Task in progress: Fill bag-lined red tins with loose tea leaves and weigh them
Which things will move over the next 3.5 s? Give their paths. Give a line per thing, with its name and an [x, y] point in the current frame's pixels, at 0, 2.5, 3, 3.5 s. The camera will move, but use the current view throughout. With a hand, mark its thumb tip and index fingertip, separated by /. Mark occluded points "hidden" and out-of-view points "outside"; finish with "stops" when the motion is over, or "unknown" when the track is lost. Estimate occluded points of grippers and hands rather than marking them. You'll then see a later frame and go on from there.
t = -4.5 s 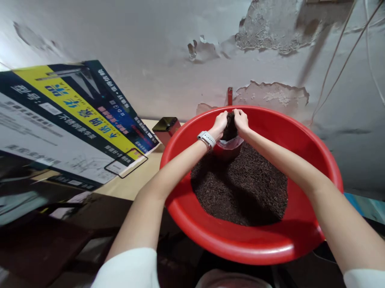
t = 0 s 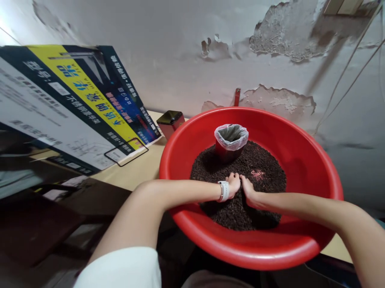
left hand: [236, 173]/[238, 177] [231, 158]/[235, 161] [240, 153]/[244, 154] [233, 113]/[238, 114]

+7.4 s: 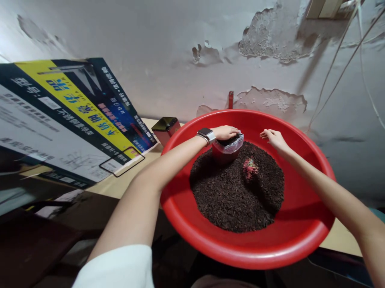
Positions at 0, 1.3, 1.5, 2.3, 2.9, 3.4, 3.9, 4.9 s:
clear plastic liner bag: [229, 143] [228, 140] [227, 139] [227, 135] [227, 134] [226, 142] [230, 139] [230, 139]
left hand: [237, 137]/[240, 137] [224, 128]/[230, 128] [218, 121]/[219, 122] [214, 137]/[210, 135] [202, 129]/[201, 129] [227, 137]/[227, 137] [234, 149]/[235, 141] [220, 150]/[212, 125]
right hand: [265, 131]/[261, 136] [266, 135]/[262, 139] [260, 141]/[256, 149] [241, 128]/[243, 125] [252, 124]/[249, 122] [226, 142]/[220, 132] [229, 138]/[231, 133] [341, 199]/[336, 196]

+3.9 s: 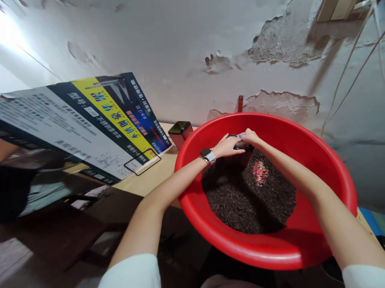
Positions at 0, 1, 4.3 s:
red tea tin: [236, 159] [236, 159] [361, 226]
black tin lid: hidden [343, 211] [364, 205]
left hand: [244, 151]/[244, 143] [231, 152]/[222, 129] [360, 203]/[353, 195]
right hand: [238, 140]/[241, 136] [360, 206]/[354, 203] [377, 200]/[378, 203]

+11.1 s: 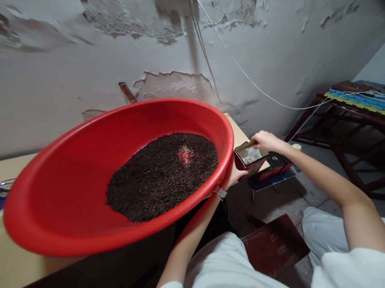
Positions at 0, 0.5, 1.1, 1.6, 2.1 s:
red tea tin: [252, 161] [255, 161] [241, 160] [240, 160] [255, 164]
clear plastic liner bag: [252, 154] [257, 144] [254, 139] [265, 142] [260, 141]
right hand: [254, 146]/[253, 146] [268, 133]/[264, 134] [258, 134]/[262, 136] [275, 134]/[276, 132] [265, 144]/[265, 140]

